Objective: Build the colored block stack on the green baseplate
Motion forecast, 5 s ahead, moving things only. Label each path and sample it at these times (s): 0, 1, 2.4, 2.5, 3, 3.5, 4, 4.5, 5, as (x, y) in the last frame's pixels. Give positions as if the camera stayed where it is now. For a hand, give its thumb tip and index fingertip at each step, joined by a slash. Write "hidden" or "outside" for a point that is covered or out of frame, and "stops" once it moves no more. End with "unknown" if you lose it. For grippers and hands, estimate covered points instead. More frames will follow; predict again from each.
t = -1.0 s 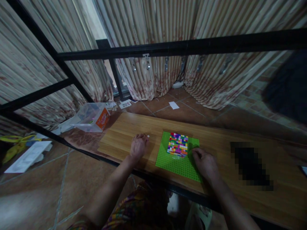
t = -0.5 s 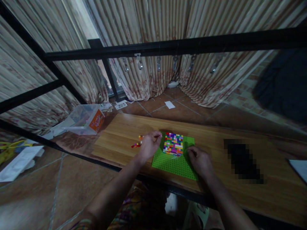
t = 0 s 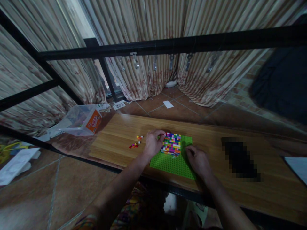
left hand: (164, 136)/(167, 136) (165, 138)/(168, 134) (166, 138)/(167, 134) (166, 137)/(168, 133) (166, 138)/(168, 133) (165, 138)/(168, 134) (151, 146)/(152, 138) (129, 155)/(130, 148) (130, 152)/(130, 145)
right hand: (188, 150)/(184, 150) (216, 144)/(216, 143) (225, 151)/(251, 156) (226, 151)/(251, 155) (243, 164)/(256, 161) (265, 153)/(280, 157) (202, 159)/(199, 153) (201, 162)/(198, 156) (199, 164)/(196, 157)

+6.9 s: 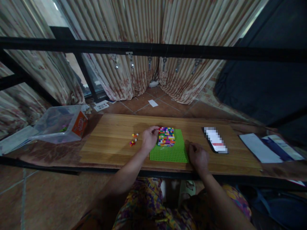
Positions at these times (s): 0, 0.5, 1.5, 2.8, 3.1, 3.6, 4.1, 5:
small white brick: (137, 134) (137, 134) (137, 134) (137, 134) (143, 134) (154, 133) (160, 131) (163, 129)
left hand: (158, 131)/(160, 129) (158, 130)/(161, 128) (160, 127)/(163, 128) (136, 135)/(138, 133) (136, 135)/(139, 135) (154, 134)/(155, 135) (159, 132)/(162, 132) (163, 131)/(163, 127)

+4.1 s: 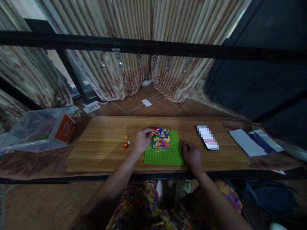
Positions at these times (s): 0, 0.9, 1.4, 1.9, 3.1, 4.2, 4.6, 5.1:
small white brick: (129, 142) (129, 142) (129, 142) hidden (147, 135) (156, 131) hidden hidden
left hand: (153, 133)/(156, 133) (157, 132)/(156, 128) (158, 132)/(158, 130) (135, 137)/(137, 135) (147, 135)/(150, 136) (156, 133)/(159, 134) stops

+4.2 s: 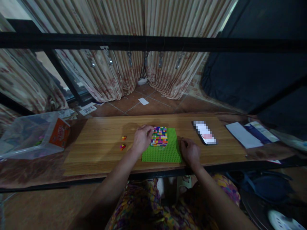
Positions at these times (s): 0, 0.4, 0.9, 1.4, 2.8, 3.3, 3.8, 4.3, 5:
small orange brick: (125, 137) (125, 137) (125, 137) (125, 137) (125, 137) (132, 135) (139, 132) (147, 129) (155, 129)
left hand: (153, 131)/(156, 132) (153, 131)/(156, 131) (153, 131)/(156, 133) (150, 131)/(152, 123) (152, 128)/(154, 125) (124, 139)/(127, 135) (126, 137)/(129, 137) (146, 132)/(149, 130) (155, 130)/(157, 129)

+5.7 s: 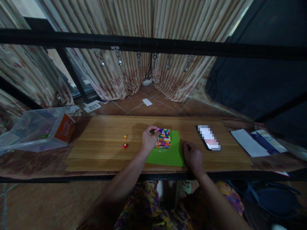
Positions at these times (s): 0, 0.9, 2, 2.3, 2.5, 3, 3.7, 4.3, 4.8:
green baseplate with multicolored block stack: (164, 148) (164, 148) (158, 148) stops
left hand: (158, 132)/(159, 130) (158, 132)/(159, 128) (150, 132)/(152, 132) (149, 129)/(153, 131) (149, 130)/(153, 132) (149, 130)/(153, 132) (157, 131)/(155, 133) (148, 130)/(151, 130) (148, 131)/(152, 132)

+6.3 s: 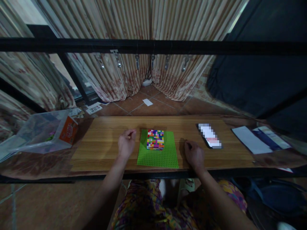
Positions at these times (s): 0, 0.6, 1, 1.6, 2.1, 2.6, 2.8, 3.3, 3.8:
small yellow brick: hidden (146, 138) (148, 135) (153, 133) hidden hidden hidden hidden hidden
left hand: (135, 132)/(136, 132) (146, 139)/(148, 137) (147, 137)/(151, 136) (153, 135)/(155, 135) (154, 135)/(156, 135) (152, 134)/(154, 130) (151, 131)/(151, 126) (153, 131)/(155, 128) (153, 132)/(156, 130)

